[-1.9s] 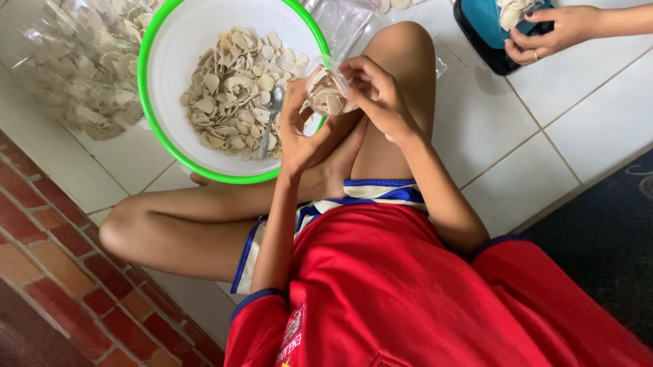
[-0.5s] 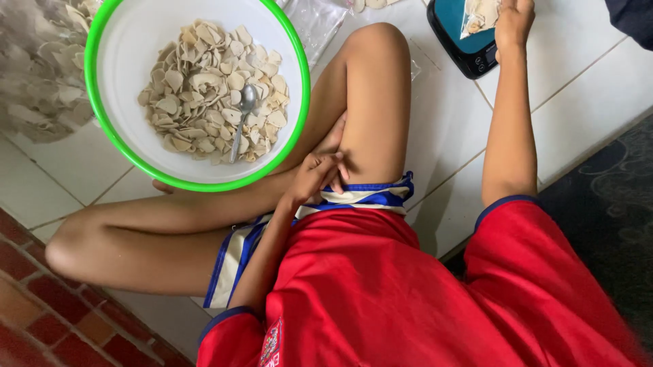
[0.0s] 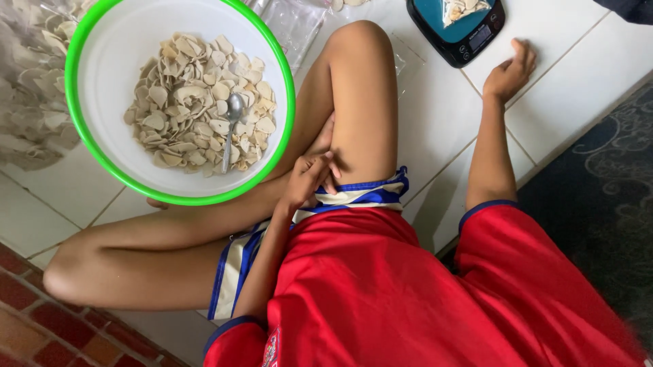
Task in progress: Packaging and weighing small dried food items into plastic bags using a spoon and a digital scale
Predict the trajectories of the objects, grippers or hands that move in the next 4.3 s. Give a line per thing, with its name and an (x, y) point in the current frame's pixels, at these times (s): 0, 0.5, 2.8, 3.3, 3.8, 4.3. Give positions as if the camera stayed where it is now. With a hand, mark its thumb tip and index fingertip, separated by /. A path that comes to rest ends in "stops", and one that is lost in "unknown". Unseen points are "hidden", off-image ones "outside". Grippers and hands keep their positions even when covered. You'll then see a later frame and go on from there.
small clear zip bag: hidden hidden hidden (291, 10) (279, 10) (271, 15)
left hand: (329, 153)/(339, 178) (331, 150)/(341, 175) (303, 172)/(316, 207) (295, 180)/(304, 213) (290, 177)/(300, 209) (288, 176)/(299, 209)
right hand: (514, 63)/(513, 39) (503, 72)/(515, 38) outside (310, 12)/(309, 12) outside (274, 16)/(281, 7)

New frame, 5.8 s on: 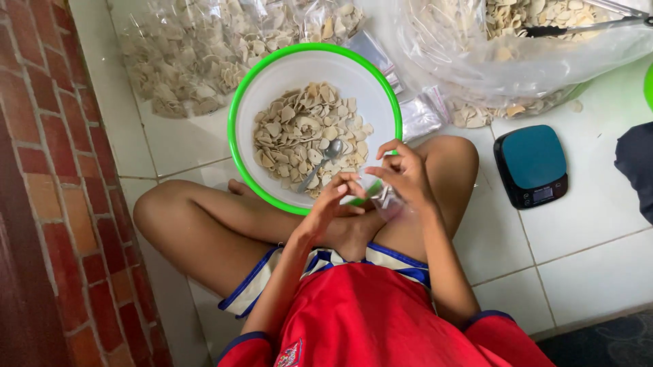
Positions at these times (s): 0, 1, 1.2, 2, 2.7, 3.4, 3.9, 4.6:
small clear zip bag: (382, 197) (322, 169) (323, 167) (321, 173) (318, 180) (268, 175) (271, 175) (275, 179)
metal spoon: (322, 162) (322, 162) (322, 162) (322, 162) (322, 162) (323, 159) (325, 157) (348, 106)
left hand: (346, 188)/(360, 178) (322, 172)/(319, 167) (320, 173)/(319, 157) (297, 161)/(285, 131) (301, 154)/(302, 171) (256, 162)/(254, 181) (258, 162)/(258, 183) (263, 164)/(262, 186)
right hand: (366, 172)/(378, 157) (330, 187)/(322, 163) (330, 187)/(324, 169) (325, 203)/(304, 166) (315, 212)/(312, 196) (331, 181)/(321, 173) (310, 182)/(305, 179) (351, 96)/(353, 95)

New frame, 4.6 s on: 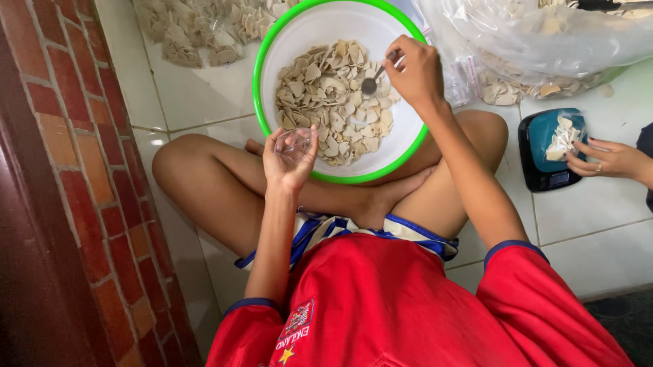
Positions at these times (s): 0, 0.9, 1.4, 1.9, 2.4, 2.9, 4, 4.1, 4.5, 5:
small clear zip bag: (295, 146) (304, 150) (301, 138) (299, 110) (308, 101) (297, 133) (298, 141) stops
metal spoon: (381, 71) (362, 103) (342, 112) (379, 66) (336, 69) (345, 47) (338, 84) (338, 84) (319, 73) (339, 80)
left hand: (283, 128)/(280, 153) (294, 134)/(291, 155) (287, 123)/(285, 143) (282, 106)/(283, 111) (288, 101)/(297, 95) (280, 129)/(280, 145) (280, 134)/(286, 143) (281, 135)/(287, 137) (284, 135)/(291, 130) (284, 136)/(293, 128)
right hand: (385, 60)/(389, 58) (371, 99)/(366, 98) (357, 105)/(345, 108) (418, 53)/(403, 64) (388, 56)/(364, 51) (370, 39)/(356, 37) (346, 79)/(342, 76) (342, 70)/(338, 69) (316, 62)/(315, 64) outside

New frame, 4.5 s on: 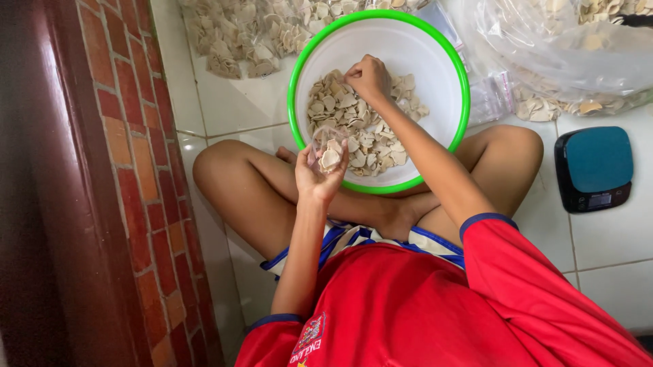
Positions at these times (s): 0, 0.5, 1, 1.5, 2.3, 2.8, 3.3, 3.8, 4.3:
small clear zip bag: (328, 151) (329, 152) (327, 152) (328, 151) (337, 129) (337, 121) (322, 129) (317, 130) (318, 123)
metal spoon: (349, 86) (369, 92) (373, 95) (365, 86) (379, 66) (378, 89) (388, 130) (367, 153) (403, 120)
left hand: (312, 144)/(320, 139) (312, 145)/(321, 138) (312, 146)/(319, 142) (313, 145)/(319, 148) (321, 124)/(329, 120) (320, 122)/(322, 133) (304, 124)/(307, 134) (297, 127)/(300, 141) (301, 122)/(302, 138)
right hand: (346, 75)/(345, 77) outside (387, 104)/(388, 93) (379, 83)/(383, 85) (417, 61)/(423, 73) (428, 89)/(428, 89) (410, 122)/(405, 126) (379, 151)/(373, 156) (442, 109)/(433, 123)

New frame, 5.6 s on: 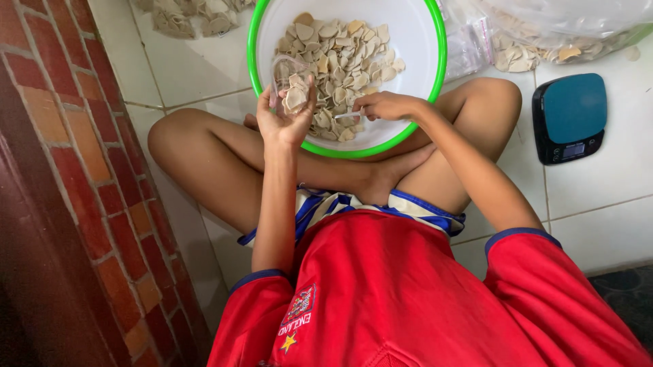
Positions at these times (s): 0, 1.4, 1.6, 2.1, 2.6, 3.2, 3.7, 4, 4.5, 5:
small clear zip bag: (293, 88) (310, 78) (299, 75) (312, 71) (326, 50) (327, 30) (313, 34) (310, 35) (318, 33) (322, 55)
metal spoon: (347, 115) (336, 58) (355, 29) (390, 54) (389, 73) (387, 76) (388, 71) stops
left hand: (273, 82)/(278, 98) (292, 82)/(306, 65) (284, 81)/(305, 65) (279, 66)/(309, 49) (319, 77)/(331, 56) (329, 52)/(322, 22) (317, 49)/(309, 31) (307, 49)/(307, 18) (308, 52)/(297, 23) (305, 54)/(309, 11)
right hand: (360, 112)/(356, 118) (377, 54)/(368, 55) (407, 35)/(394, 36) (429, 59)/(418, 58) (423, 76)/(414, 78) stops

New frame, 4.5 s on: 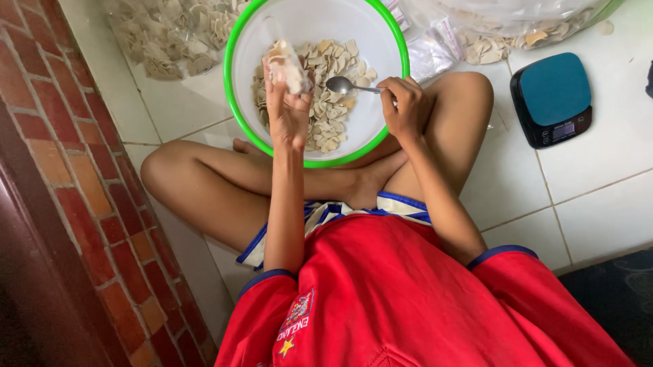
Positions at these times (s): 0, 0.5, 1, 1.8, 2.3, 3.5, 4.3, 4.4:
small clear zip bag: (287, 64) (291, 82) (297, 68) (285, 67) (279, 65) (268, 73) (261, 79) (259, 79)
metal spoon: (358, 88) (358, 88) (361, 88) (360, 88) (357, 87) (359, 98) (340, 120) (339, 120)
left hand: (278, 82)/(268, 58) (273, 85)/(274, 47) (306, 84)/(282, 62) (301, 87)/(280, 69) (292, 86)/(282, 69) (273, 92)/(265, 70) (265, 91)/(257, 77) (262, 92)/(254, 78)
right hand: (387, 89)/(379, 92) (388, 87)/(381, 93) (391, 89)/(383, 95) (392, 90)/(382, 94) (389, 89)/(381, 94) (384, 92)/(380, 97) (362, 107)/(359, 114) (353, 113)/(345, 119)

